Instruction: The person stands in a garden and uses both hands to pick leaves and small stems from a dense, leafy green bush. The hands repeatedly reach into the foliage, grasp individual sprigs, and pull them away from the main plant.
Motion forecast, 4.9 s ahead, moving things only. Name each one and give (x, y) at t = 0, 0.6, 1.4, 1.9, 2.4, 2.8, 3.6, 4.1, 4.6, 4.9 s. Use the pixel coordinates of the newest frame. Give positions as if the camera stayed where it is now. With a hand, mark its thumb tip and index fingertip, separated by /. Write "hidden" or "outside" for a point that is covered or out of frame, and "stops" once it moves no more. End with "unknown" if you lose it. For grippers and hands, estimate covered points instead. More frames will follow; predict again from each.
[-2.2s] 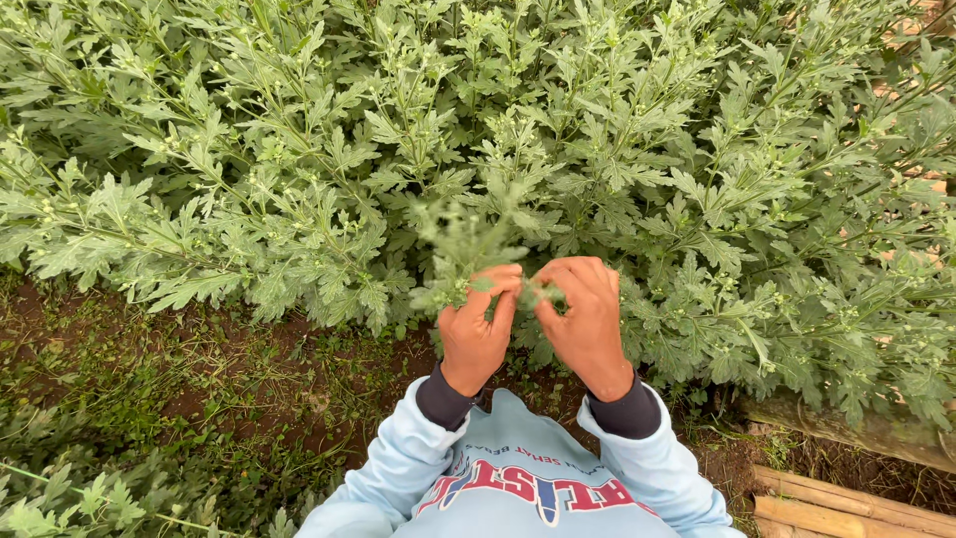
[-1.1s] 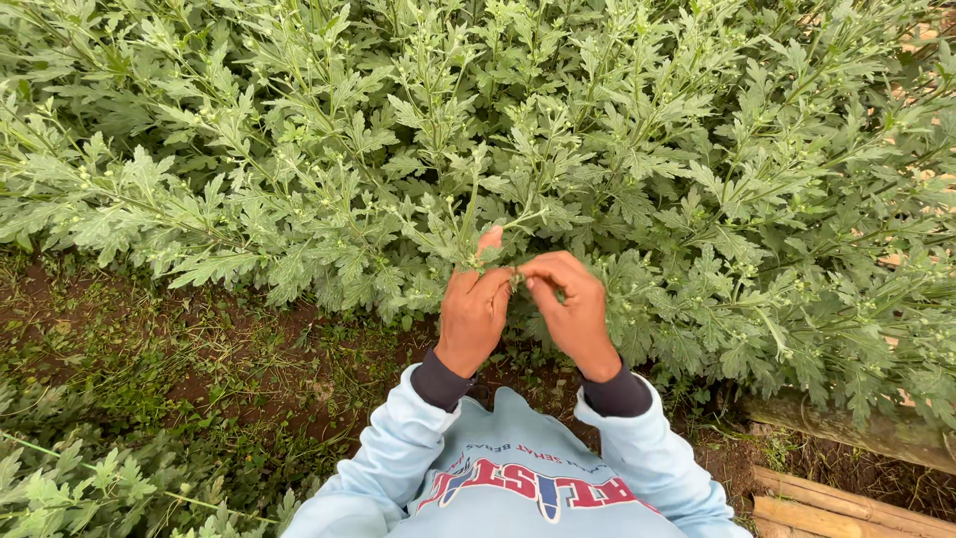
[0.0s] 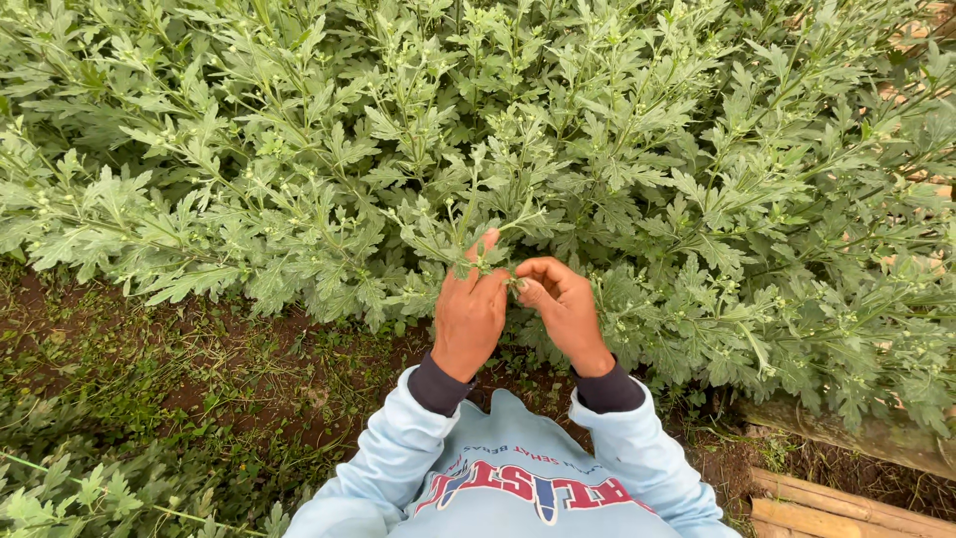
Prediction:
tall leafy green stem with buds: (469, 247) (501, 263) (561, 232) (561, 232) (561, 232) (561, 232) (561, 232) (560, 247) (549, 244) (547, 244)
left hand: (511, 272)/(514, 270) (562, 346)/(569, 320) (543, 287)/(549, 276) (552, 287)/(564, 279) (554, 283)/(567, 278) (555, 282)/(560, 281) (530, 300)/(520, 275) (526, 292)/(529, 290) stops
right hand: (521, 282)/(518, 273) (551, 261)/(547, 264) (593, 303)/(574, 291) (578, 293)/(573, 292) (586, 290)/(574, 287) (615, 299)/(608, 303) (585, 284)/(588, 291) (528, 386)/(513, 386) (541, 287)/(531, 282) (535, 293)/(529, 288)

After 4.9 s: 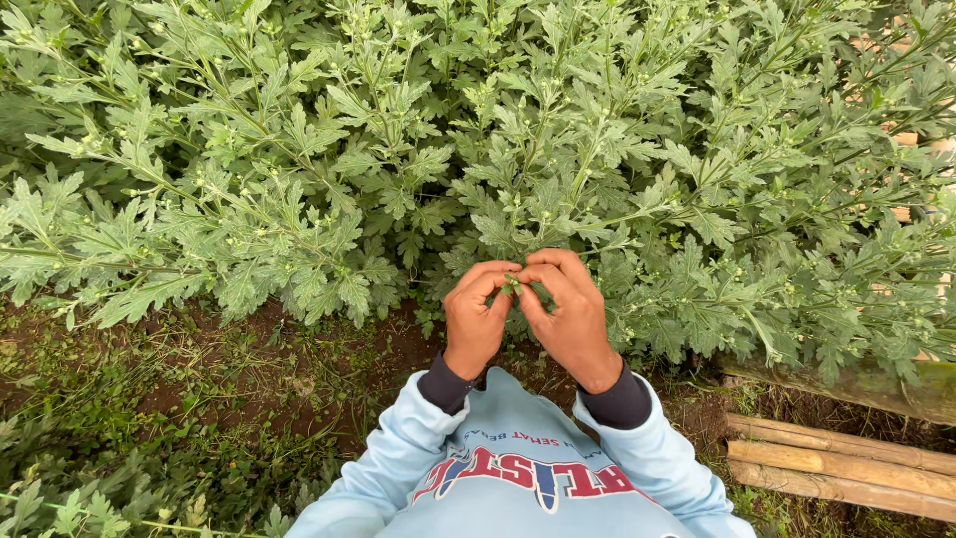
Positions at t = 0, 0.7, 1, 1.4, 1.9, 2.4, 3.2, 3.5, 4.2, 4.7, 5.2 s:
tall leafy green stem with buds: (545, 239) (548, 237) (551, 233) (552, 234) (555, 235) (562, 239) (565, 245) (569, 244) (575, 244) (583, 246) (572, 295)
left hand: (514, 278)/(523, 279) (515, 276)/(517, 281) (530, 277)/(525, 278) (521, 276)/(523, 270) (525, 281)/(528, 277) (515, 242)/(519, 234) (523, 259)/(522, 248) (525, 263)/(527, 252) (526, 265)/(533, 254) (530, 270)/(539, 264) (501, 283)/(527, 265)
right hand: (529, 284)/(523, 279) (529, 287)/(531, 287) (541, 271)/(539, 273) (551, 275)/(540, 271) (547, 280)/(539, 277) (553, 290)/(540, 288) (546, 262)/(538, 257) (547, 262)/(546, 263) (551, 263)/(548, 261) (561, 272)/(555, 276) (715, 365)/(709, 357)

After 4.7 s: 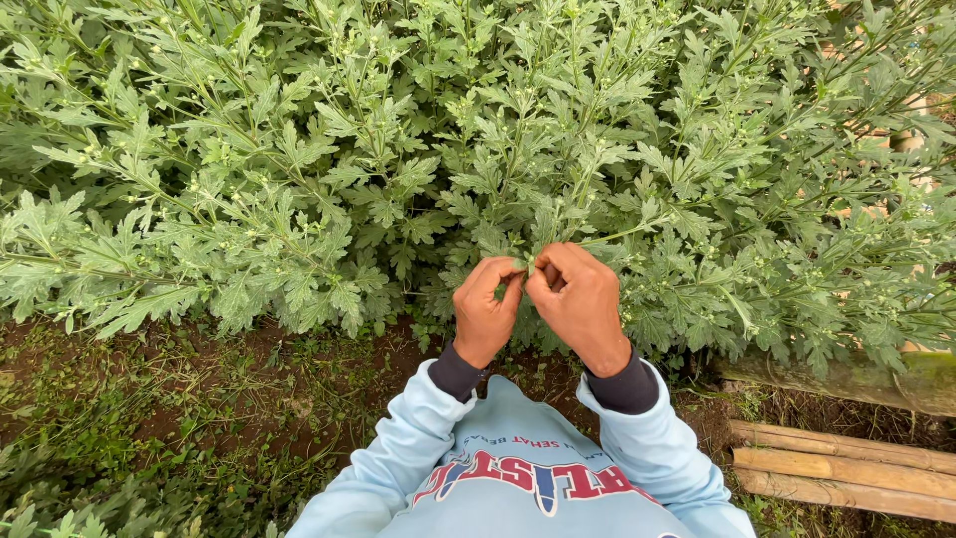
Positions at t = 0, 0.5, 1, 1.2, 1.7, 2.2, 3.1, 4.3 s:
tall leafy green stem with buds: (559, 236) (550, 285) (553, 328) (553, 327) (554, 322) (437, 257) (411, 281) (472, 231)
left hand: (516, 270)/(524, 262) (489, 283)/(513, 265) (550, 306)/(557, 313) (546, 307)/(553, 316) (542, 300)/(543, 310) (430, 210)/(435, 217) (368, 238)/(384, 225) (461, 278)/(463, 280)
right hand: (544, 268)/(539, 273) (690, 344)/(684, 336) (590, 301)/(582, 281) (583, 301)/(580, 287) (626, 296)/(609, 294) (616, 308)/(603, 309) (470, 300)/(462, 293) (486, 268)/(488, 267)

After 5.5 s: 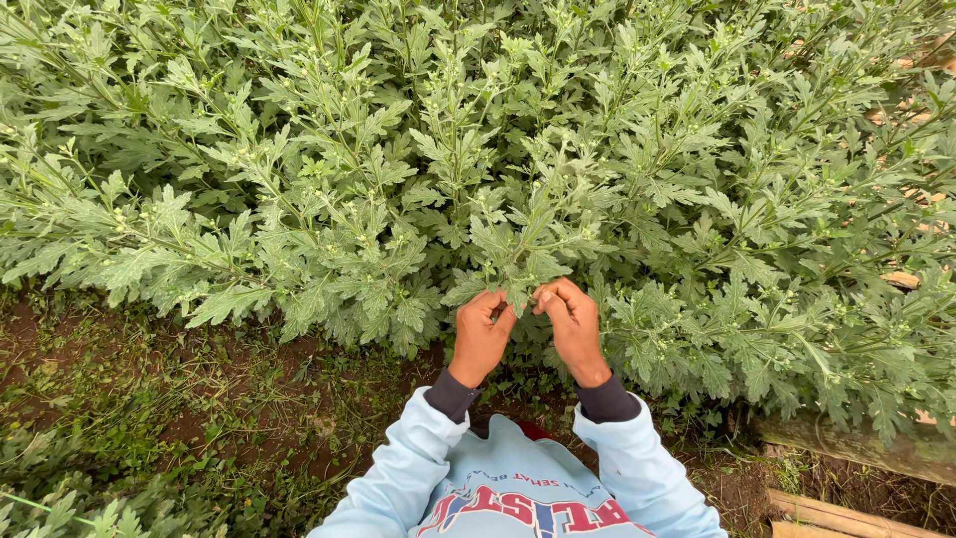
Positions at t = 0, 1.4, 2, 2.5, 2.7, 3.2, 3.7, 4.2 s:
tall leafy green stem with buds: (515, 254) (499, 252) (496, 251) (494, 248) (494, 246) (507, 260) (529, 299) (533, 292)
short leafy green stem with buds: hidden hidden hidden (636, 330) (636, 330) (617, 332) (597, 337) (618, 343)
left hand: (505, 306)/(506, 303) (506, 300)/(505, 298) (503, 300)/(506, 295) (504, 303)/(511, 290) (510, 303)/(509, 284) (568, 346)/(575, 325) (583, 359)/(578, 335) (582, 345)/(590, 342)
right hand: (546, 292)/(536, 309) (546, 290)/(534, 317) (556, 331)/(547, 355) (693, 345)/(706, 338) (660, 338)/(685, 310) (615, 345)/(627, 314) (603, 353)/(613, 323) (686, 359)/(668, 329)

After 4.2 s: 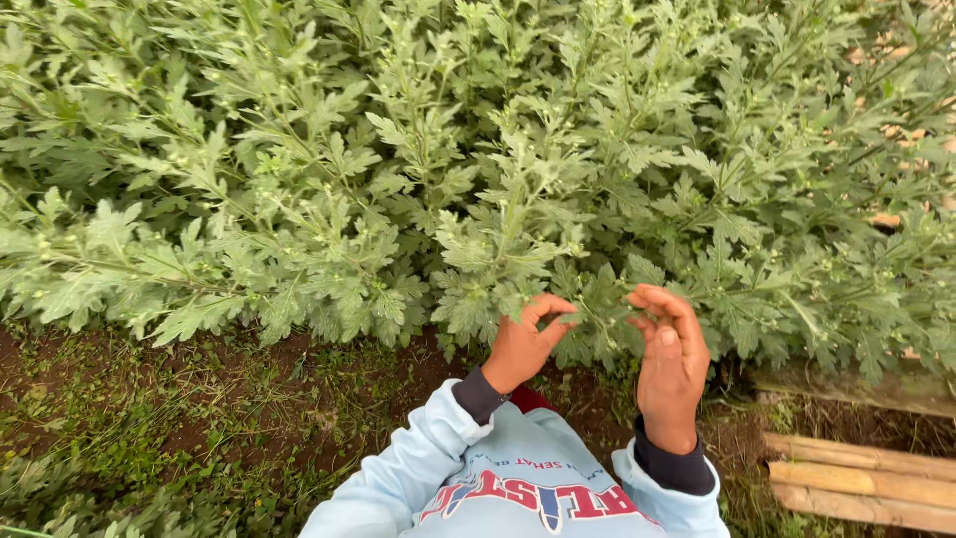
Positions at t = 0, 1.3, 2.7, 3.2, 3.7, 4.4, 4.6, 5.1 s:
short leafy green stem with buds: (600, 314) (657, 296) (653, 283) (639, 281) (622, 277) (606, 269) (593, 288) (600, 258)
left hand: (566, 318)/(574, 315) (651, 307)/(653, 304) (641, 281)/(650, 282) (620, 287)/(619, 281) (622, 292)/(616, 297) (600, 287)/(592, 280) (652, 355)/(644, 346) (609, 295)/(615, 276)
right hand: (667, 326)/(647, 296) (670, 305)/(669, 303) (706, 314)/(692, 309) (663, 305)/(656, 304) (687, 294)/(675, 301) (646, 285)/(645, 285) (641, 283)/(639, 284) (640, 281)/(634, 288)

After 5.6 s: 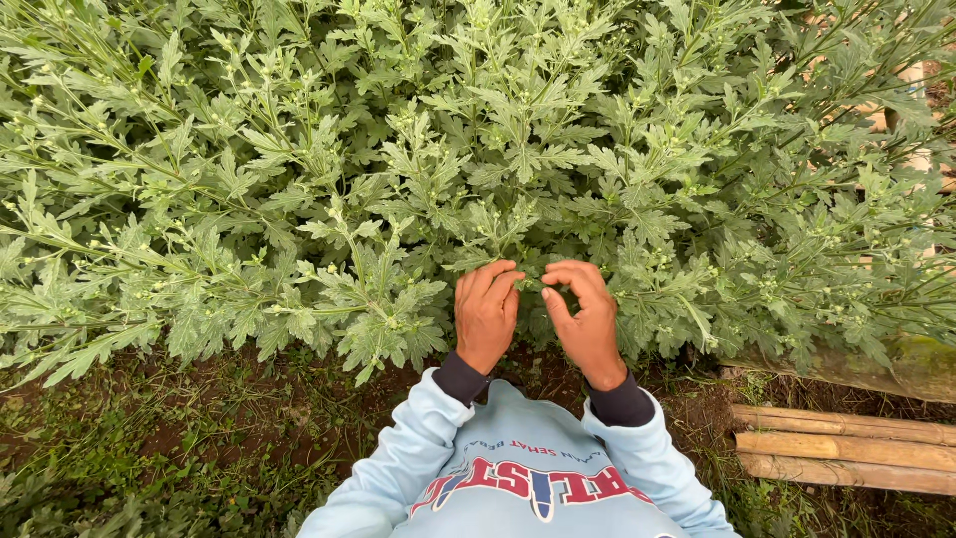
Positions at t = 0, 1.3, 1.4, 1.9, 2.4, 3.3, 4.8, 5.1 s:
short leafy green stem with buds: (511, 262) (508, 259) (508, 258) (499, 260) (505, 272) (480, 300) (517, 351) (521, 353)
left hand: (510, 281)/(522, 275) (512, 285)/(519, 283) (508, 286)/(516, 284) (490, 300)/(493, 294) (492, 295)/(495, 291) (481, 303)/(479, 288) (504, 317)/(511, 318) (509, 318)/(515, 319)
right hand: (549, 286)/(546, 279) (539, 289)/(530, 276) (540, 289)/(529, 270) (499, 283)/(499, 278) (498, 286)/(504, 284) (536, 296)/(525, 290) (529, 324)/(515, 306) (528, 308)/(520, 307)

